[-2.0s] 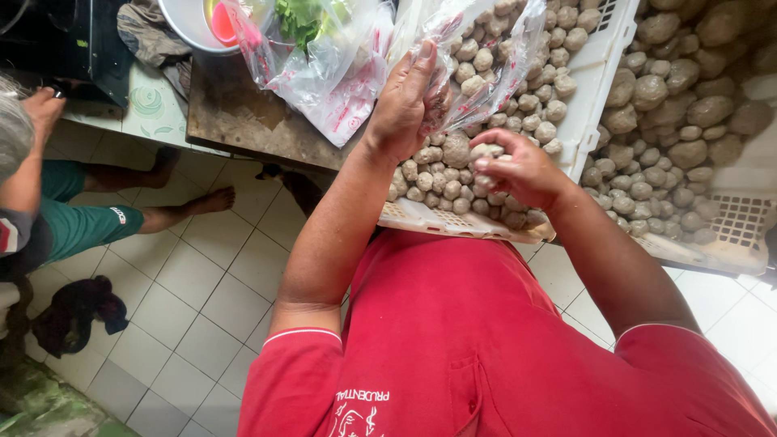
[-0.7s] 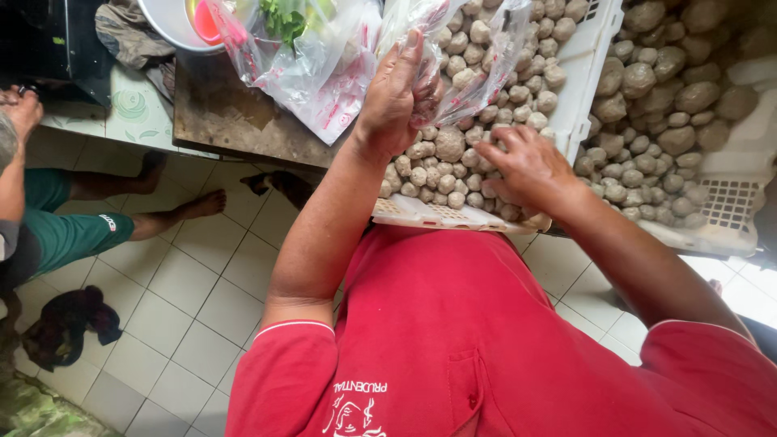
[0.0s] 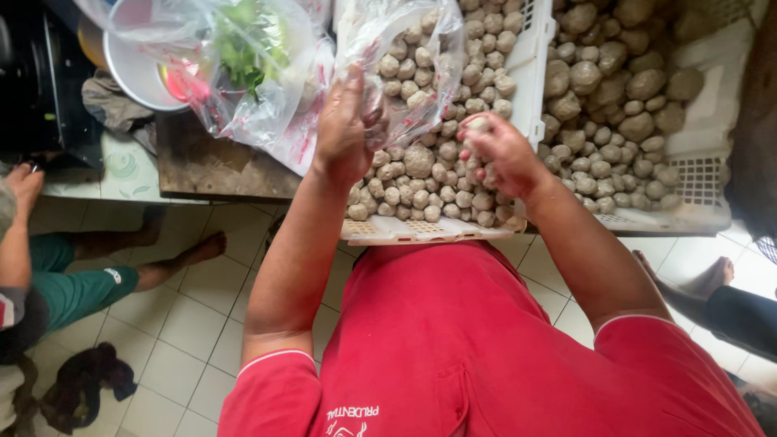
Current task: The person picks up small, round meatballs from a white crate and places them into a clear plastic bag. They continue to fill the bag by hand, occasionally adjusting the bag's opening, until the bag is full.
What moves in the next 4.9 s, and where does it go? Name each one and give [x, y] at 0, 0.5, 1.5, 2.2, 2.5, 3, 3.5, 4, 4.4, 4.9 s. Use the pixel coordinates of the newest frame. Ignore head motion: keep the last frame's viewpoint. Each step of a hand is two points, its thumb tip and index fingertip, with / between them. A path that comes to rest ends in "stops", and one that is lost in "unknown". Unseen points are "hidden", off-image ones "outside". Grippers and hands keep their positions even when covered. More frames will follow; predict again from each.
clear plastic bag of meatballs: [407, 67] [398, 83] [333, 31] [384, 102] [368, 99] [376, 103] [375, 84] [385, 78] [373, 72] [364, 82]
handful of small meatballs: [477, 140] [472, 159] [382, 68] hidden hidden hidden hidden hidden hidden hidden
handful of small meatballs: hidden hidden hidden hidden hidden hidden hidden [458, 152] [451, 131] hidden
left hand: [355, 68]/[375, 77] [342, 82]/[355, 61] [205, 93]/[262, 20] [242, 83]/[317, 30] [225, 92]/[297, 35] [232, 90]/[308, 34] [220, 74]/[291, 15] [223, 71]/[302, 14] [221, 75]/[296, 13] [224, 70]/[306, 23]
right hand: [471, 136]/[458, 128] [494, 128]/[461, 122] [406, 3]/[357, 26] [365, 201]/[337, 192] [379, 175]/[374, 167] [368, 206]/[352, 180] [373, 180]/[370, 174] [481, 138]/[444, 116] [472, 99]/[436, 93] [415, 102]/[412, 84]

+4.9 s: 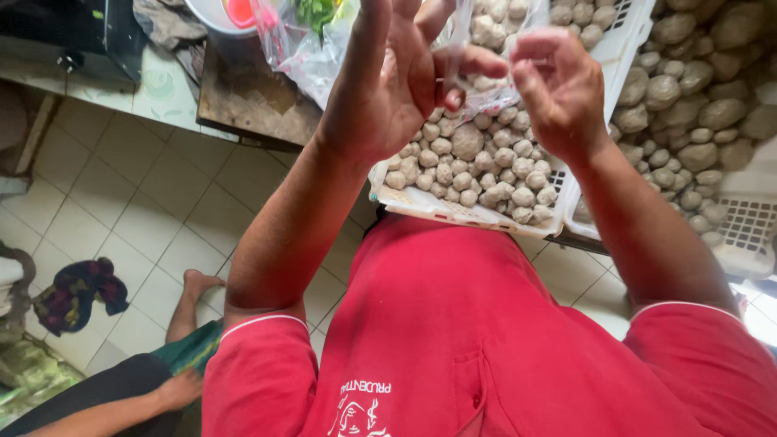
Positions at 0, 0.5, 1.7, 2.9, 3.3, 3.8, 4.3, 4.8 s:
clear plastic bag of meatballs: [492, 42] [529, 64] [515, 39] [542, 53] [543, 56] [529, 58] [526, 67] [522, 28]
handful of small meatballs: hidden hidden hidden hidden hidden [538, 160] [530, 125] [518, 80]
left hand: outside [365, 2]/outside outside outside outside [345, 0]/outside [358, 6]/outside outside
right hand: [510, 82]/[510, 62] [481, 199]/[459, 196] [603, 116]/[549, 86] [509, 194]/[498, 174] [519, 159]/[508, 142] [558, 146]/[535, 125] [508, 192]/[501, 183] [528, 87]/[511, 60]

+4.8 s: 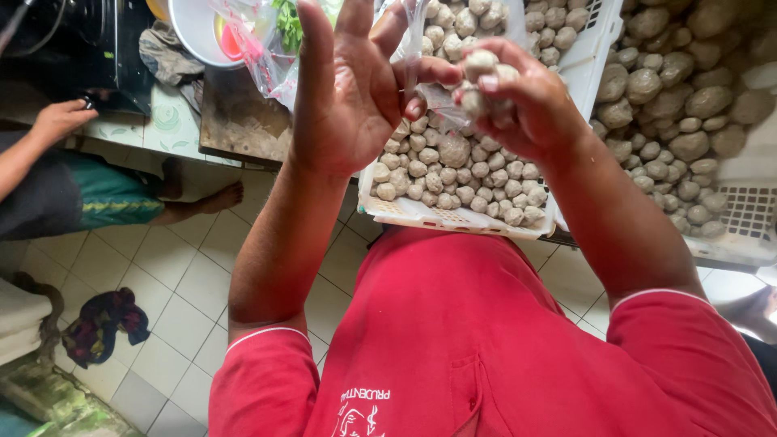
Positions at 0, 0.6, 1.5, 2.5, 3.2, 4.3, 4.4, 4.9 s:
clear plastic bag of meatballs: [467, 34] [479, 68] [477, 63] [483, 66] [479, 64] [459, 94] [462, 95] [451, 97]
left hand: [287, 8]/outside [308, 24]/outside [298, 22]/outside [311, 25]/[401, 6] [305, 23]/outside [326, 26]/[406, 56] [344, 34]/[404, 65] [319, 35]/[398, 62]
right hand: [492, 89]/[475, 65] [491, 173]/[489, 147] [490, 152]/[483, 144] [486, 182]/[477, 169] [493, 181]/[477, 169] [445, 185]/[438, 163] [441, 210]/[418, 192] [449, 201]/[433, 199]

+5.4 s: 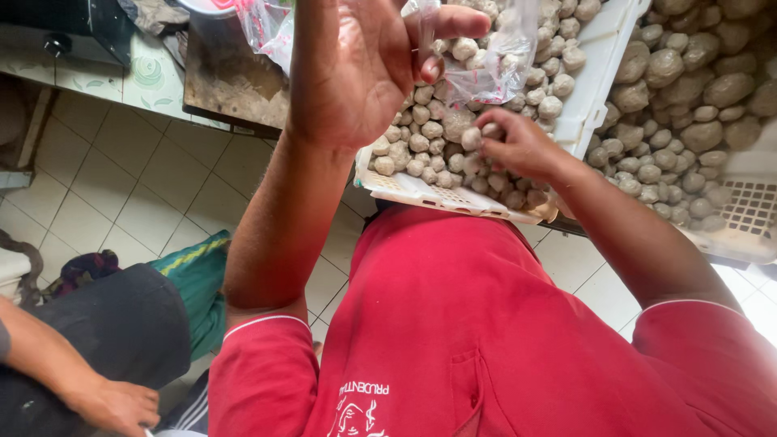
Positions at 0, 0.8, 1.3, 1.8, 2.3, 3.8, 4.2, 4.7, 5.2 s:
clear plastic bag of meatballs: [486, 49] [500, 33] [493, 25] [500, 5] [485, 27] [510, 25] stops
handful of small meatballs: [482, 136] [508, 141] [527, 144] [529, 100] hidden hidden hidden hidden hidden
right hand: [484, 146]/[475, 130] [500, 98]/[481, 79] [539, 128]/[519, 109] [574, 62]/[529, 79] [577, 16]/[575, 20] [499, 152]/[497, 124] [554, 102]/[519, 99] [505, 151]/[499, 129] [497, 138]/[489, 128]

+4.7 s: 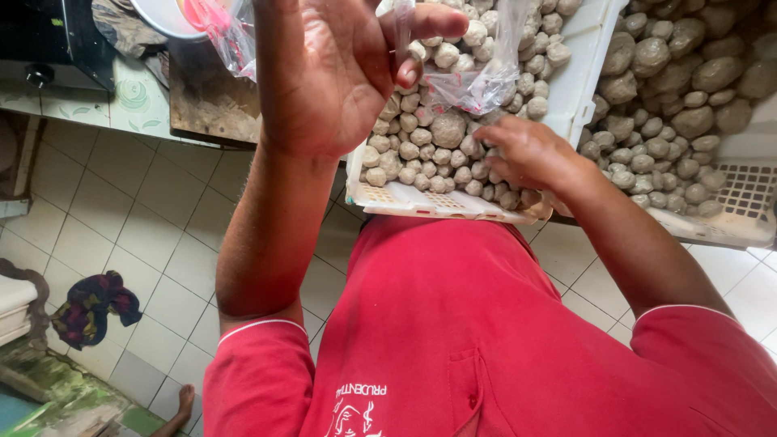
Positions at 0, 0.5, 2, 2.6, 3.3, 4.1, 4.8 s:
clear plastic bag of meatballs: [471, 49] [467, 45] [482, 40] [483, 50] [488, 59] [480, 52] [480, 52]
left hand: outside outside outside outside/[392, 39] outside/[386, 41] outside/[385, 38] outside/[395, 28]
right hand: [488, 158]/[481, 136] [478, 147]/[470, 136] [489, 183]/[477, 163] [512, 106]/[485, 119] [449, 185]/[444, 183] [519, 138]/[493, 109] [479, 152]/[489, 147]

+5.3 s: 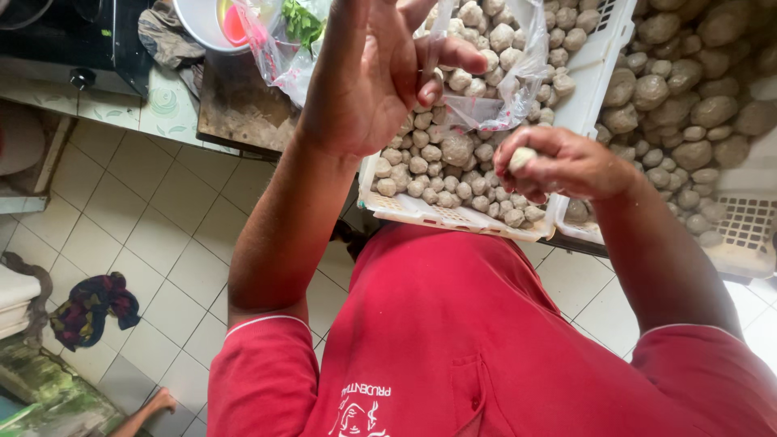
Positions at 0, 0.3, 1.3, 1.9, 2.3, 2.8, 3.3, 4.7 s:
clear plastic bag of meatballs: [492, 61] [492, 19] [513, 80] [506, 82] [503, 73] [505, 67] [509, 71] [472, 62]
handful of small meatballs: [522, 163] [499, 74] hidden hidden hidden hidden hidden hidden
handful of small meatballs: hidden hidden hidden hidden [510, 169] [530, 164] hidden hidden
left hand: outside outside outside/[435, 21] outside/[429, 46] outside/[440, 9] outside outside outside
right hand: [521, 162]/[494, 162] [538, 26]/[480, 19] [510, 195]/[505, 166] [522, 199]/[497, 185] [514, 165]/[494, 142] [556, 142]/[534, 136] [487, 181]/[477, 178] [501, 4]/outside

